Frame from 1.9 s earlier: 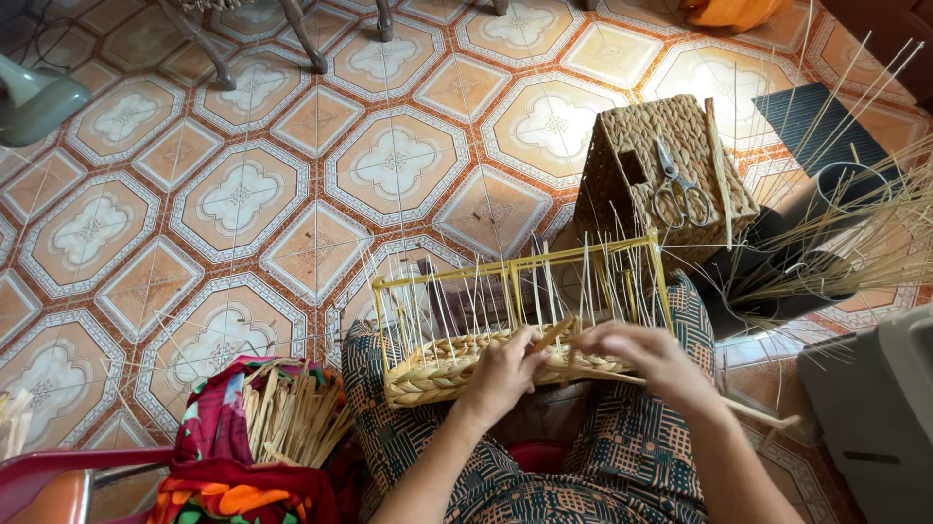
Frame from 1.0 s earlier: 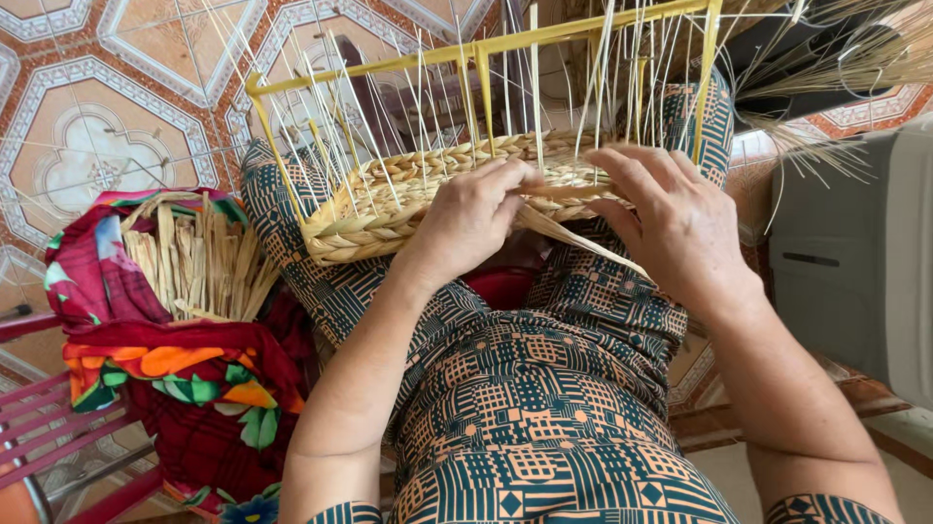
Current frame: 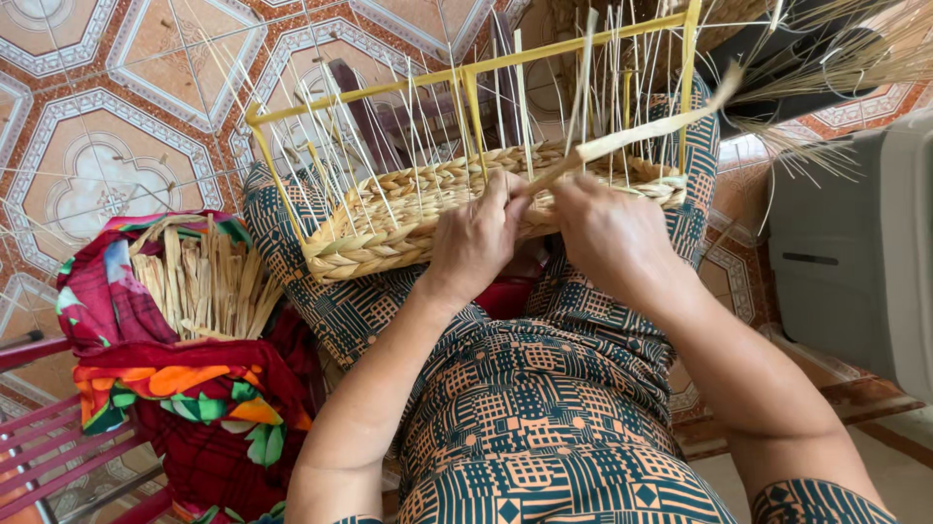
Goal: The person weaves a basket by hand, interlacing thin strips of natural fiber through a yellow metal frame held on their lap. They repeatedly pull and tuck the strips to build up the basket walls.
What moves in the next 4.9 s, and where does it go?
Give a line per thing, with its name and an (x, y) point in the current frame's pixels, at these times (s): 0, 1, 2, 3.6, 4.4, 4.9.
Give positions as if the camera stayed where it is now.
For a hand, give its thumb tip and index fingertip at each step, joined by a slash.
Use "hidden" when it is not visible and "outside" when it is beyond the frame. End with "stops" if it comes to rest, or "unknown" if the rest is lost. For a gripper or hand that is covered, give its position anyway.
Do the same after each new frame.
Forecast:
partly woven basket on yellow frame: (478, 167) (470, 175) (470, 168) (501, 137) (454, 150) (447, 161)
dried fiber strip: hidden hidden hidden hidden (742, 297) (594, 208)
left hand: (525, 194)/(522, 183) (535, 196)/(543, 192) (540, 190)/(535, 189) (193, 255)/(178, 252) (512, 211)/(511, 200) (539, 200)/(534, 191)
right hand: (549, 204)/(549, 195) (605, 222)/(612, 201) (555, 206)/(547, 192) (700, 167)/(687, 170) (825, 247)/(841, 230) (589, 212)/(596, 193)

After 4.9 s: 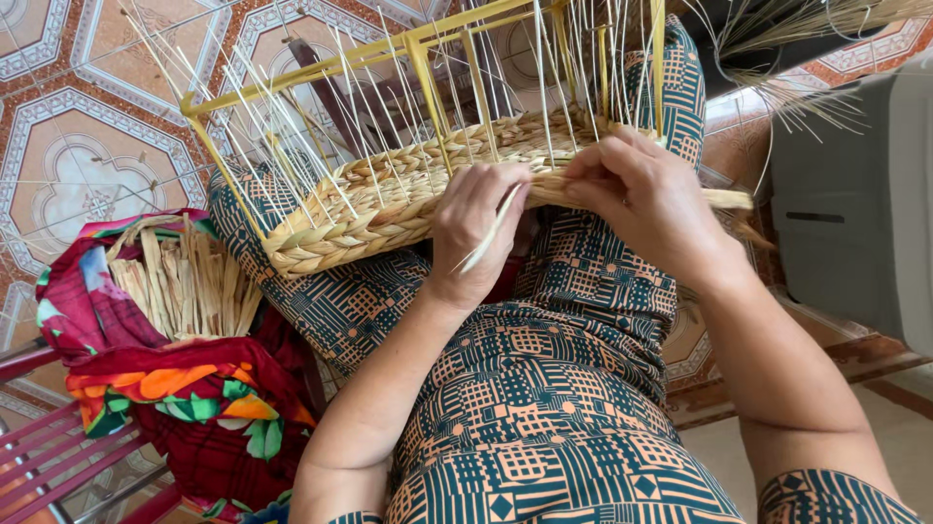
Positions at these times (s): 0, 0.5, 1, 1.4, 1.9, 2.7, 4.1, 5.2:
partly woven basket on yellow frame: (437, 153) (436, 152) (435, 155) (441, 152) (428, 163) (425, 170) stops
dried fiber strip: (583, 189) (543, 188) (612, 194) (657, 210) (721, 82) (659, 171) (608, 190) (669, 136)
left hand: (529, 184)/(524, 176) (529, 204)/(524, 185) (556, 202)/(554, 185) (538, 184)/(541, 177) (554, 180)/(548, 180) (533, 190)/(521, 149) (557, 193)/(562, 182) (566, 176)/(564, 169)
right hand: (578, 193)/(584, 175) (535, 190)/(555, 171) (595, 214)/(600, 194) (552, 151)/(557, 137) (651, 179)/(655, 113) (592, 245)/(595, 186) (602, 203)/(619, 175) (593, 154)/(594, 136)

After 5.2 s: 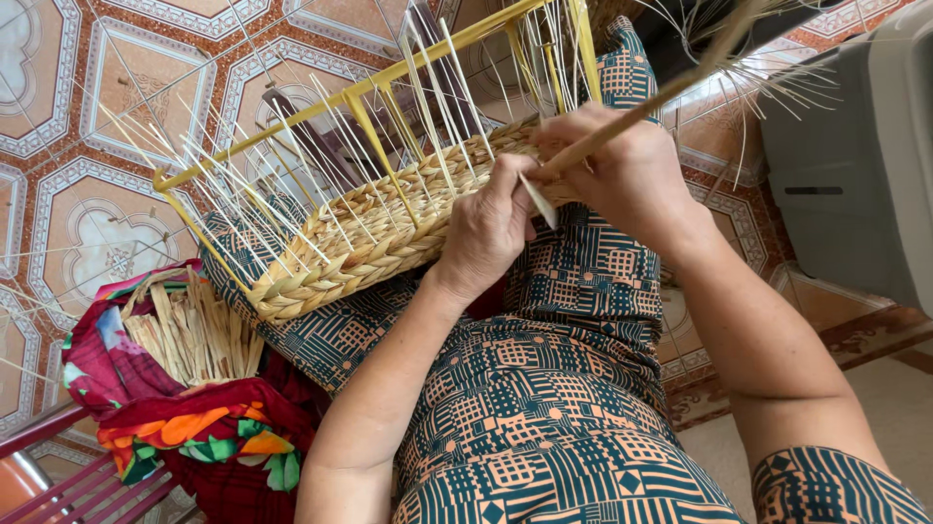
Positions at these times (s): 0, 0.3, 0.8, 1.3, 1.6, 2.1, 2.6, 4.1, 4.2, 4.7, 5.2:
dried fiber strip: (627, 122) (655, 110) (610, 165) (667, 127) (656, 108) (645, 99) (653, 113) (559, 59) (555, 60) (633, 85) (700, 138)
left hand: (536, 174)/(533, 168) (553, 168)/(547, 174) (542, 162)/(545, 158) (536, 173)/(534, 147) (549, 170)/(555, 163) (567, 167)/(556, 173) (573, 159)/(570, 160) (581, 164)/(573, 168) (581, 157)/(575, 162) (580, 148)/(589, 147) (560, 26)/outside
right hand: (557, 150)/(556, 132) (609, 160)/(593, 151) (627, 166)/(633, 145) (599, 205)/(602, 185) (601, 200)/(600, 181) (591, 157)/(586, 129) (671, 138)/(656, 131) (619, 122)/(605, 106) (610, 120)/(591, 100) (662, 117)/(650, 111) (706, 106)/(715, 89)

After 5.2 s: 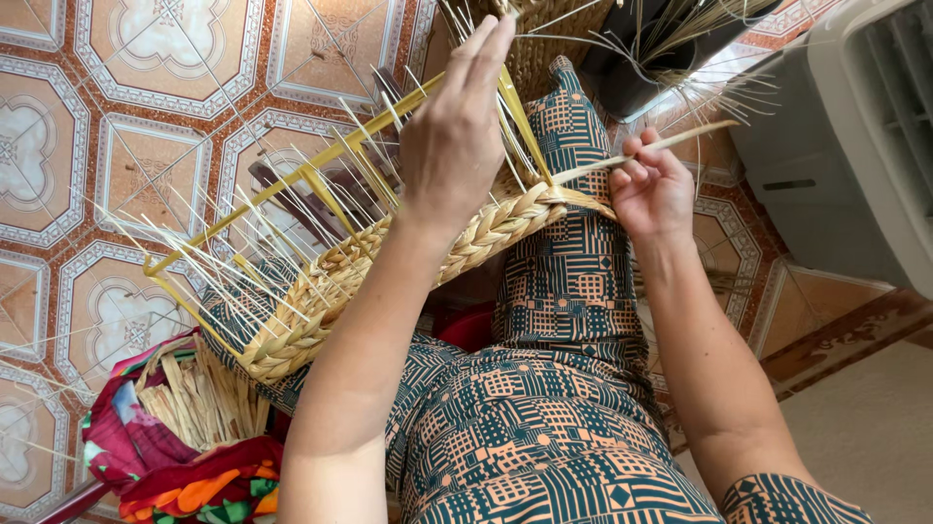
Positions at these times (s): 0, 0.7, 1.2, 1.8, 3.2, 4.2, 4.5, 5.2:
partly woven basket on yellow frame: (372, 233) (368, 238) (362, 226) (223, 268) (374, 288) (371, 284) (360, 305) (367, 293)
dried fiber strip: (641, 151) (584, 176) (577, 139) (343, 184) (468, 449) (444, 447) (478, 370) (436, 291)
left hand: (483, 77)/(503, 26) (527, 182)/(534, 173) (549, 139)/(546, 143) (232, 209)/(190, 213) (324, 400)/(309, 396) (325, 383)/(332, 366) (348, 387)/(347, 372) (356, 360)/(350, 360)
right hand: (640, 122)/(646, 105) (589, 178)/(591, 166) (590, 147)/(586, 131) (558, 113)/(519, 94) (389, 365)/(357, 349) (446, 359)/(439, 338) (415, 399)/(381, 402) (396, 375)/(365, 356)

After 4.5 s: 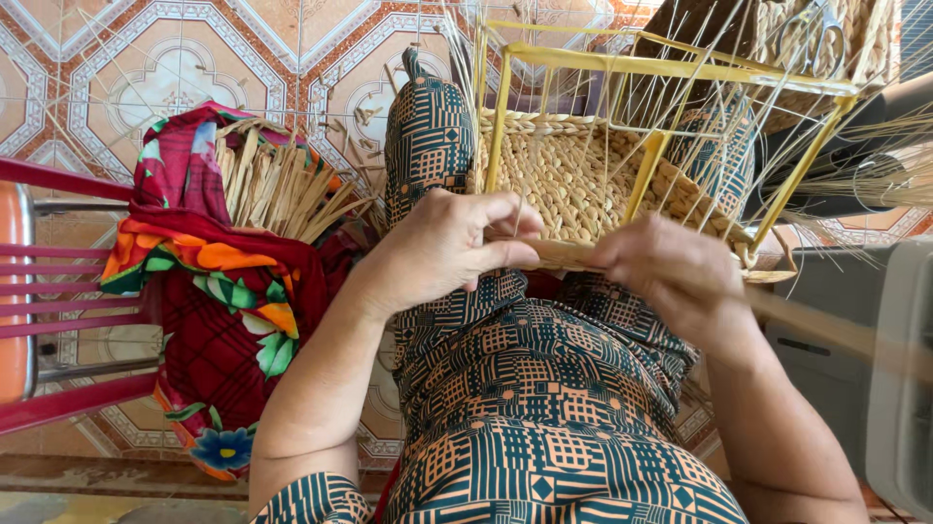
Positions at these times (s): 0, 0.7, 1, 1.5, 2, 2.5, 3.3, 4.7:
dried fiber strip: (700, 284) (704, 201) (626, 248) (656, 251) (685, 204) (730, 226) (644, 250) (653, 253)
left hand: (527, 239)/(530, 229) (543, 224)/(539, 221) (544, 231)/(554, 220) (550, 221)/(536, 201) (555, 239)/(550, 226) (571, 218)/(575, 212) (560, 240)/(547, 203) (593, 229)/(596, 196)
right hand: (595, 283)/(581, 261) (585, 254)/(587, 218) (623, 256)/(633, 241) (589, 294)/(600, 280) (592, 236)/(593, 202) (642, 262)/(638, 231) (637, 305)/(640, 280) (682, 271)/(698, 254)

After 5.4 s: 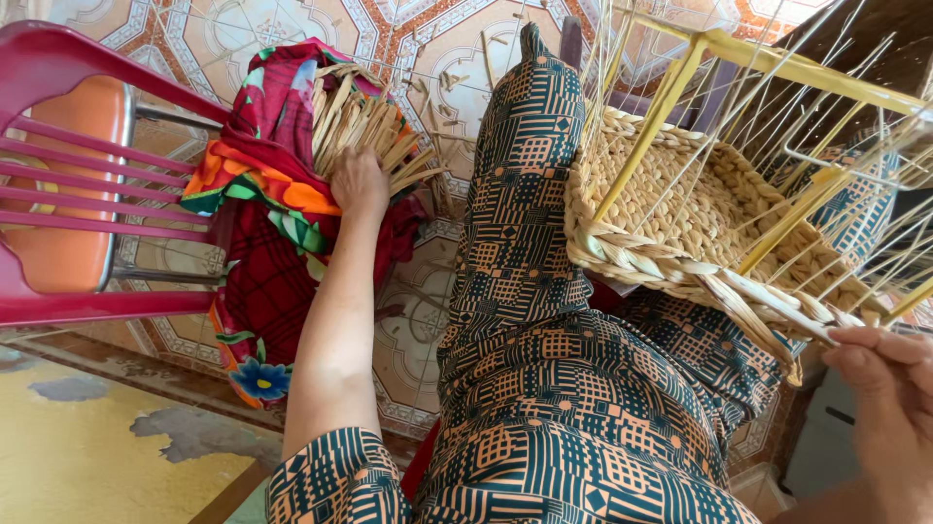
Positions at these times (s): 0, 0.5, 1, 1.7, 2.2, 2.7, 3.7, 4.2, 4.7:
partly woven basket on yellow frame: (736, 204) (748, 188) (755, 210) (757, 212) (762, 213) (762, 215) (722, 204) (718, 216) (733, 205)
dried fiber strip: (795, 317) (773, 301) (787, 323) (804, 308) (846, 304) (820, 308) hidden hidden hidden
dried fiber strip: hidden outside (800, 413) (726, 328) (677, 296) (746, 324) (784, 164) (732, 264) (817, 315)
left hand: (390, 152)/(381, 145) (432, 38)/(433, 41) (696, 339)/(696, 309) (674, 290)/(680, 278) (683, 293)/(686, 281) (703, 292)/(705, 266) (692, 264)/(684, 266) (700, 272)/(700, 260) (674, 290)/(731, 279)
right hand: (856, 355)/(863, 356) (810, 347)/(816, 328) outside (775, 361)/(802, 345) (693, 288)/(717, 271) (769, 351)/(786, 336) (721, 242)/(747, 196) (771, 319)/(765, 293) (766, 389)/(774, 364)

